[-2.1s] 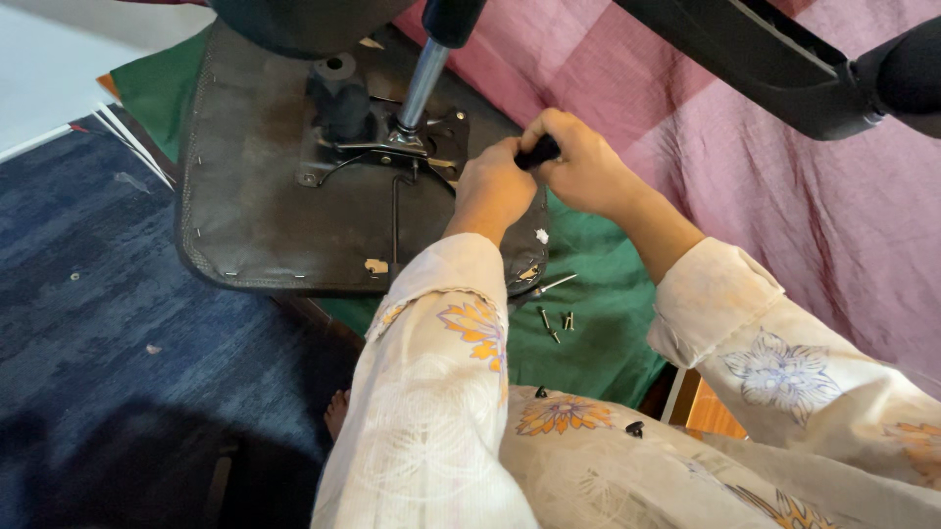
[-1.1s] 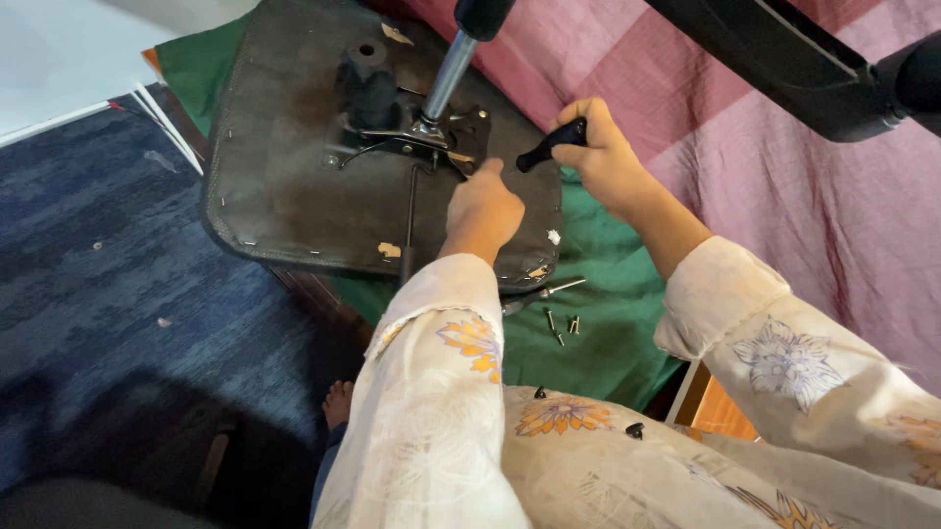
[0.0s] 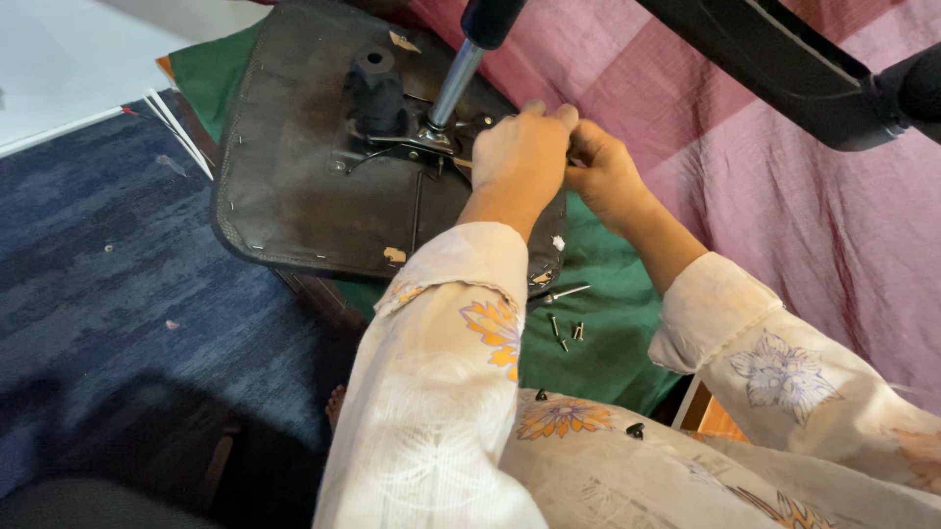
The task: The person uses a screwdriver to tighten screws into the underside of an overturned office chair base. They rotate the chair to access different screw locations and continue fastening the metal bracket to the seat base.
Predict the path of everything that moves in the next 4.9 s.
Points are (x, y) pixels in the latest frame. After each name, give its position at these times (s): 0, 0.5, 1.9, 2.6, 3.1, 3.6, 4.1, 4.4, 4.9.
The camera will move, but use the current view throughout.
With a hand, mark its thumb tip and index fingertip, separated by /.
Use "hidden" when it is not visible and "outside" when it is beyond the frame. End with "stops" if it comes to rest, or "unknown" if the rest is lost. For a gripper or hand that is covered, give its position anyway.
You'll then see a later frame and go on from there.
black-handled screwdriver: (562, 151) (571, 164) (571, 163) (579, 161) (572, 162) (570, 154) (562, 163) (557, 168) (549, 153)
left hand: (556, 151)/(560, 126) (563, 148)/(558, 125) (568, 153)/(563, 123) (573, 148)/(577, 123) (574, 150)/(570, 130) (569, 151)/(562, 139) (546, 171)/(546, 154) (536, 174)/(542, 157) (538, 171)/(536, 152)
right hand: (545, 172)/(544, 142) (546, 178)/(543, 144) (550, 178)/(545, 142) (555, 176)/(551, 143) (549, 179)/(549, 140) (558, 156)/(573, 136) (563, 176)/(559, 175) (564, 175)/(559, 151) (544, 169)/(548, 144)

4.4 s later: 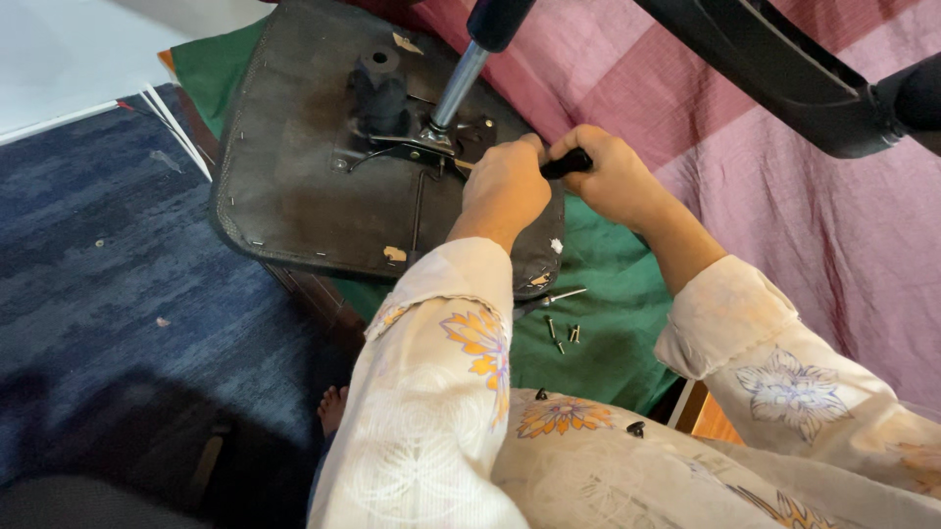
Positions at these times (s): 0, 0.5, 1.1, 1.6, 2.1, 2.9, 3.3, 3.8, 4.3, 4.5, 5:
left hand: (533, 175)/(539, 158) (535, 171)/(533, 153) (532, 169)/(536, 150) (531, 175)/(535, 148) (523, 175)/(528, 146) (525, 179)/(532, 148) (528, 178)/(534, 151) (558, 180)/(541, 158) (566, 189)/(543, 168) (557, 190)/(539, 166) (581, 237)/(549, 177)
right hand: (561, 175)/(556, 152) (541, 169)/(545, 145) (552, 163)/(550, 140) (561, 169)/(553, 164) (556, 173)/(555, 168) (567, 149)/(578, 132) (560, 163)/(570, 135) (546, 141)/(559, 130) (557, 165)/(562, 144) (555, 171)/(558, 145) (566, 170)/(570, 142)

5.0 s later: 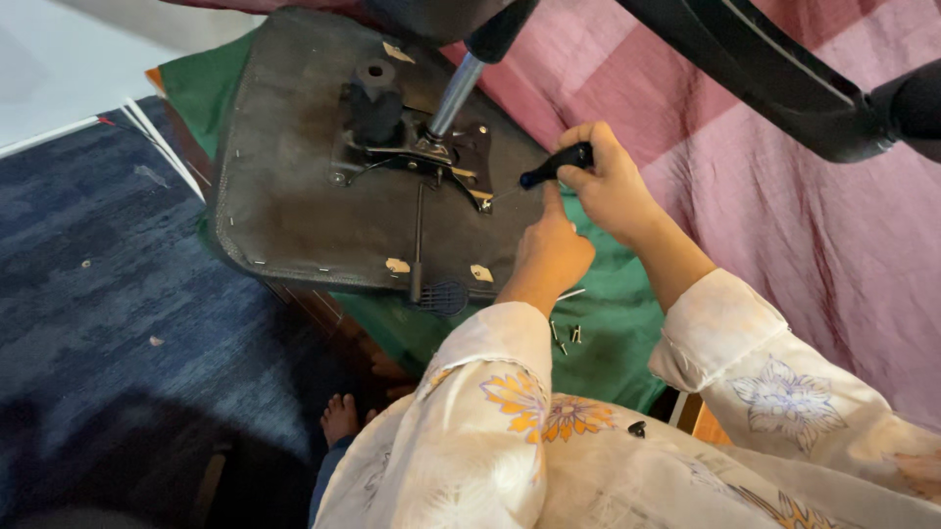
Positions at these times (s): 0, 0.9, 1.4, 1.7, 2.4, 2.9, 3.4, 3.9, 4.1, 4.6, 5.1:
left hand: (577, 238)/(544, 179) (583, 246)/(573, 177) (567, 260)/(563, 240) (559, 238)/(554, 219) (572, 202)/(529, 148) (565, 197)/(533, 160) (552, 204)/(529, 158) (555, 192)/(536, 155) (560, 199)/(536, 157) (542, 196)/(518, 163) (508, 193)/(480, 166)
right hand: (560, 172)/(564, 144) (575, 168)/(583, 151) (571, 172)/(572, 150) (578, 171)/(565, 146) (555, 154)/(561, 149) (559, 170)/(566, 147) (563, 174)/(577, 139) (551, 189)/(545, 179) (555, 167)/(563, 145) (565, 165)/(577, 146) (568, 167)/(570, 144)

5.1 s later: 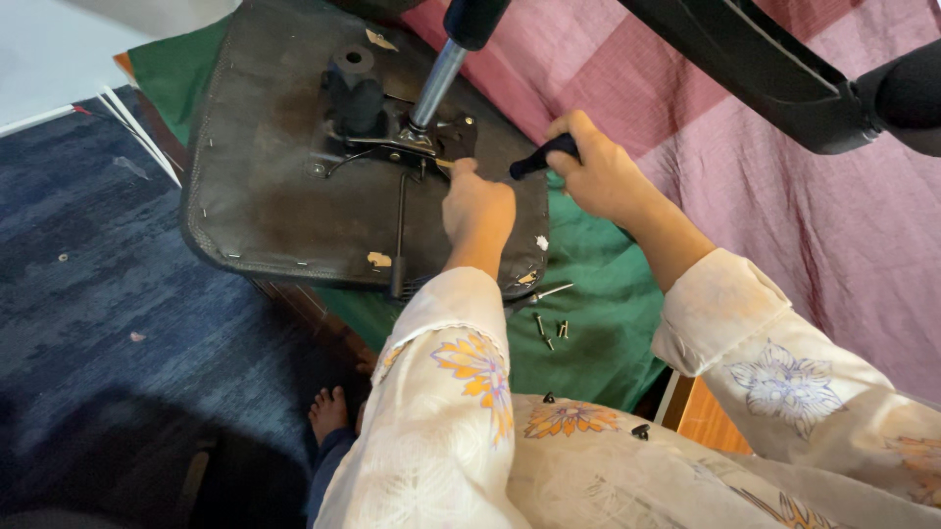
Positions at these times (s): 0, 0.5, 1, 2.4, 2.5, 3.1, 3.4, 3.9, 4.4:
left hand: (494, 187)/(465, 160) (530, 176)/(508, 151) (530, 175)/(511, 152) (530, 183)/(512, 154) (533, 183)/(515, 151) (539, 175)/(517, 149) (534, 175)/(516, 145) (534, 182)/(519, 151) (537, 187)/(522, 156)
right hand: (553, 159)/(555, 135) (526, 168)/(531, 144) (526, 167)/(535, 147) (531, 165)/(538, 151) (531, 171)/(534, 151) (522, 170)/(508, 143) (536, 165)/(543, 155) (538, 170)/(545, 159) (538, 174)/(538, 159)

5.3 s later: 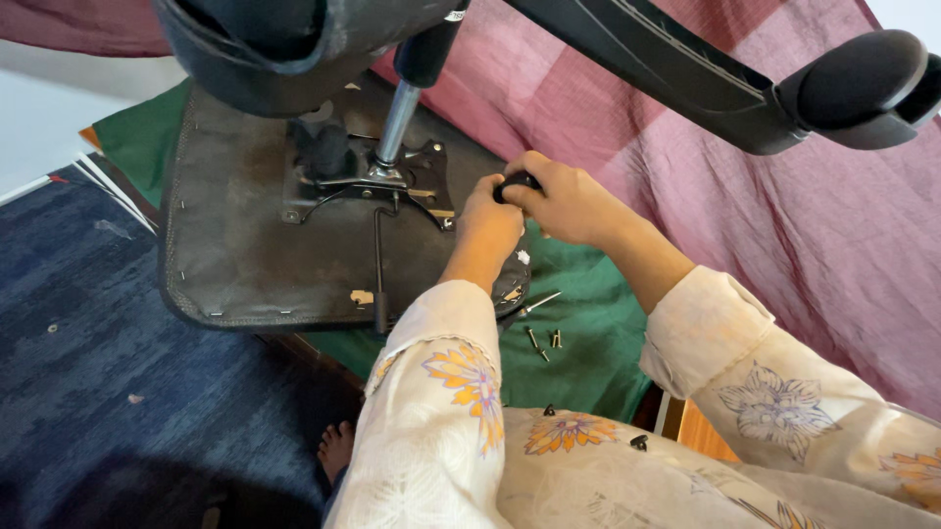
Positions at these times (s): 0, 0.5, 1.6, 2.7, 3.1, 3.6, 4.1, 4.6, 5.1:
black-handled screwdriver: (506, 190) (506, 190) (509, 191) (504, 198) (502, 195) (506, 192) (500, 181) (502, 175) (503, 170)
left hand: (513, 211)/(501, 176) (514, 200)/(499, 179) (515, 205)/(498, 177) (510, 209)/(495, 183) (510, 205)/(498, 182) (507, 218)/(491, 179) (506, 203)/(481, 172) (508, 201)/(485, 169) (508, 199)/(486, 163)
right hand: (515, 197)/(516, 183) (511, 187)/(517, 173) (511, 189)/(512, 174) (514, 201)/(513, 181) (513, 192)/(528, 180) (523, 195)/(523, 160) (509, 195)/(497, 156) (509, 192)/(498, 156) (508, 186)/(506, 155)

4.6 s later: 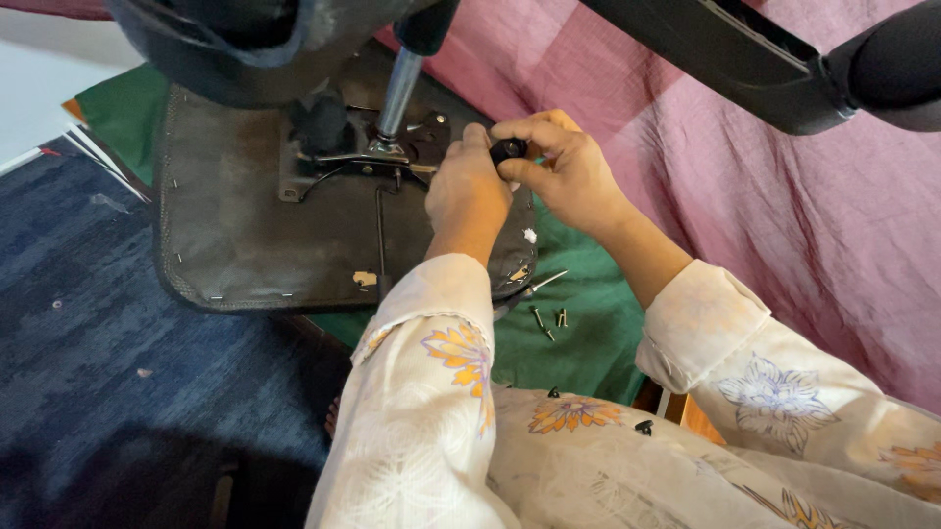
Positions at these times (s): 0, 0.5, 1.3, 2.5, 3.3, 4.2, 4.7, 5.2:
black-handled screwdriver: (501, 153) (503, 147) (503, 149) (510, 150) (507, 156) (505, 173) (494, 174) (496, 174)
left hand: (508, 180)/(483, 146) (508, 178)/(485, 140) (509, 177)/(487, 144) (515, 168)/(495, 135) (512, 184)/(491, 151) (436, 261)/(420, 233) (424, 270)/(420, 250) (425, 271)/(419, 253)
right hand: (508, 171)/(497, 133) (508, 164)/(506, 131) (508, 163)/(507, 133) (520, 162)/(507, 132) (522, 164)/(521, 136) (527, 162)/(543, 149) (505, 150)/(523, 124) (517, 158)/(532, 148)

